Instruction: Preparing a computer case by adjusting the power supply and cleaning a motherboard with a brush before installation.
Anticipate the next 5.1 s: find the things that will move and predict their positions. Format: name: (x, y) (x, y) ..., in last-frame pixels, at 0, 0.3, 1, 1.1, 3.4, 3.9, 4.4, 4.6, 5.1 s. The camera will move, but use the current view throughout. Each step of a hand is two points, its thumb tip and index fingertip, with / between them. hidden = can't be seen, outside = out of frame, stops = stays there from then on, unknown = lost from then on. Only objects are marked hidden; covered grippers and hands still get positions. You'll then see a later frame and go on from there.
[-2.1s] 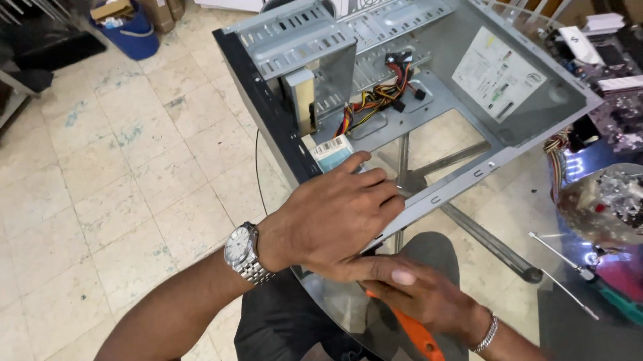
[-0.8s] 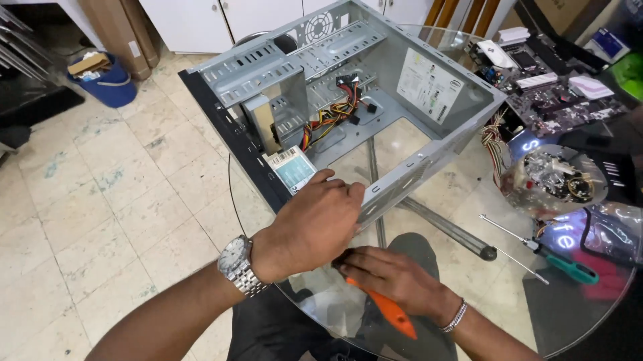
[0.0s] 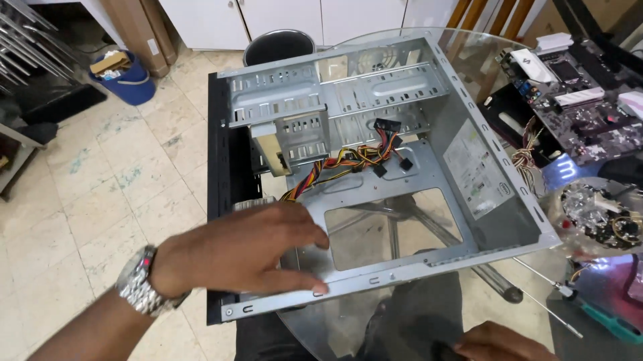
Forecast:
open grey metal computer case: (367, 180) (362, 181) (362, 181) (362, 181) hidden hidden (354, 172) (364, 164) (369, 161)
orange-handled brush: (447, 353) (502, 340) (504, 324) (501, 324) (514, 316) stops
black and white motherboard: (578, 100) (578, 100) (578, 100) (578, 100) (592, 98) (600, 89) (605, 83) (619, 85) outside
bundle of multicoloured power supply cables: (347, 160) (365, 154) (329, 175) (293, 148) (291, 99) stops
left hand: (324, 291)/(320, 257) (348, 184)/(307, 178) (285, 168)/(276, 170) (269, 154)/(249, 159) unknown
right hand: (462, 360)/(450, 349) (468, 354)/(489, 302) (477, 343)/(525, 294) (477, 343)/(514, 297) outside outside outside outside outside

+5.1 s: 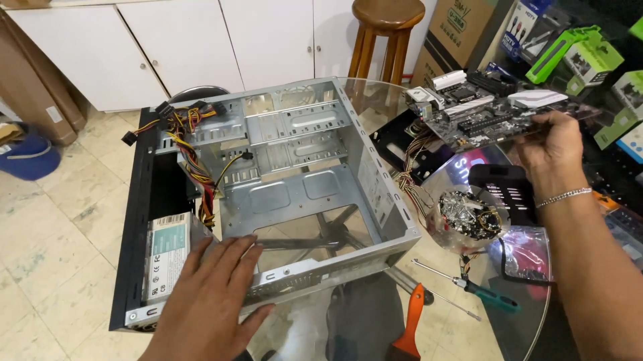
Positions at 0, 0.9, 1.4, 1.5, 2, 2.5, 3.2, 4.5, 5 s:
open grey metal computer case: (266, 201) (260, 221) (260, 221) (260, 221) (306, 208) (277, 191) (238, 231) stops
orange-handled brush: (411, 326) (411, 326) (411, 326) (411, 326) (411, 326) (411, 326) (399, 305) hidden hidden
black and white motherboard: (492, 108) outside outside outside outside outside outside (322, 335) (319, 324)
left hand: (276, 310)/(261, 248) outside/(385, 335) outside outside outside outside outside outside outside
right hand: (536, 123)/(557, 127) outside outside (478, 334)/(444, 319) (327, 241)/(326, 219) (320, 196)/(317, 178) (404, 290)/(438, 319) unknown

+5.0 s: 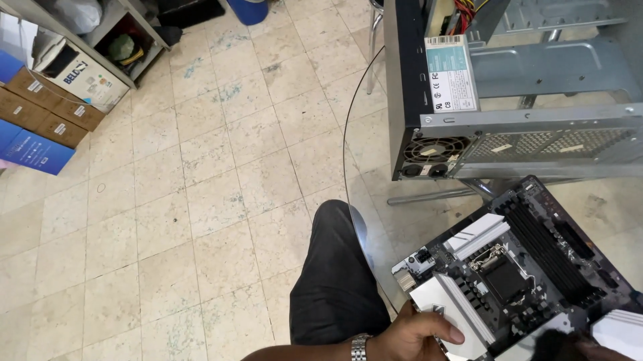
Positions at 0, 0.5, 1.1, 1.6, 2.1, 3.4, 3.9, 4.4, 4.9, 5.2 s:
orange-handled brush: hidden outside outside outside outside outside outside outside outside (619, 232)
black and white motherboard: (527, 286) (517, 304) (515, 304) (525, 299) (514, 300) (501, 296) (505, 297) (502, 297) (524, 306) (523, 314)
left hand: (458, 333)/(421, 317) (445, 336)/(444, 304) (430, 343)/(431, 305) (437, 337)/(439, 294) (423, 342)/(424, 329) (417, 355)/(417, 338) (417, 345)/(424, 337) (413, 355)/(421, 345) (446, 341)/(439, 298) (451, 343)/(442, 302)

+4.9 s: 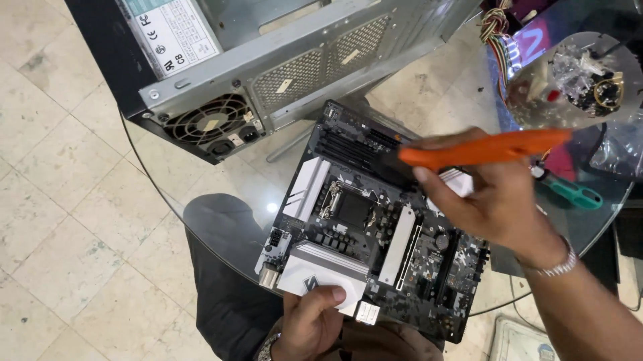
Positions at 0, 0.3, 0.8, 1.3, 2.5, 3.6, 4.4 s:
orange-handled brush: (462, 153) (402, 139) (372, 128) (410, 132) (371, 267) (340, 308) (347, 277)
left hand: (336, 291)/(317, 255) (342, 289)/(323, 254) (345, 299)/(339, 293) (346, 294)/(339, 285) (355, 289)/(337, 278) (356, 300)/(349, 286) (365, 307)/(346, 253)
right hand: (419, 175)/(420, 150) (387, 167)/(376, 152) (355, 152)/(337, 139) (394, 160)/(378, 149) (358, 295)/(334, 268) (324, 314)/(294, 294) (333, 292)/(305, 289)

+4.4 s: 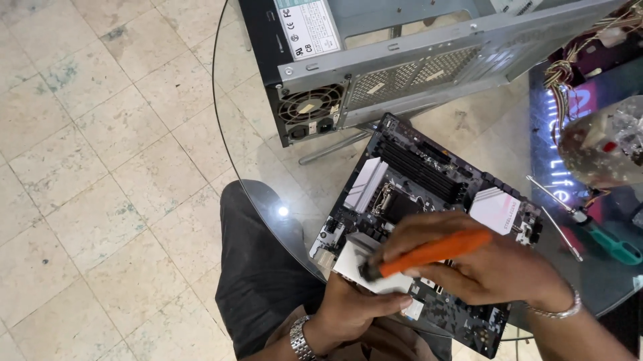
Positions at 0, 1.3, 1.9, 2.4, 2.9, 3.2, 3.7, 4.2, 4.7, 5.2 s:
orange-handled brush: (422, 256) (485, 194) (491, 288) (504, 275) (456, 201) (454, 194) (470, 168) (481, 158) (462, 141) (486, 154)
left hand: (405, 302)/(391, 250) (403, 300)/(388, 264) (400, 296)/(386, 263) (396, 295)/(378, 261) (400, 295)/(382, 255) (405, 297)/(389, 262) (406, 296)/(390, 266) (404, 296)/(390, 267) (401, 294)/(383, 253) (399, 294)/(381, 254)
right hand: (406, 266)/(379, 259) (449, 202)/(440, 179) (489, 276)/(457, 267) (502, 285)/(466, 278) (441, 217)/(425, 196) (437, 217)/(425, 197) (445, 194)/(431, 178) (461, 180)/(448, 164) (444, 164)/(430, 146) (468, 176)/(446, 170)

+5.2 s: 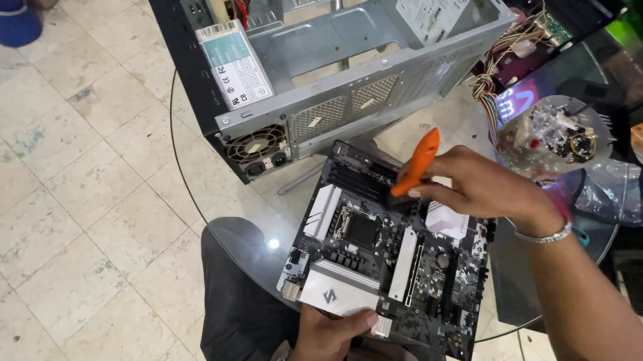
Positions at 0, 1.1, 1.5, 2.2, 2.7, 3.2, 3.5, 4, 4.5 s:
orange-handled brush: (414, 170) (421, 146) (423, 142) (496, 143) (506, 160) (558, 232) (557, 244) (525, 256) hidden
black and white motherboard: (387, 249) (383, 245) (388, 250) (385, 245) (382, 243) (381, 245) (379, 247) (378, 249) (422, 265)
left hand: (373, 314)/(353, 277) (368, 313)/(345, 279) (370, 312)/(347, 272) (367, 313)/(344, 282) (364, 309)/(342, 283) (360, 311)/(340, 277) (359, 308)/(333, 269) (349, 305)/(311, 259) (348, 310)/(332, 267)
right hand: (402, 192)/(385, 190) (410, 167)/(398, 153) (409, 165)/(398, 159) (470, 169)/(462, 165) (488, 180)/(484, 173) (535, 245)/(531, 227) (562, 269)/(561, 236) (537, 269)/(534, 250) (627, 310)/(570, 269)

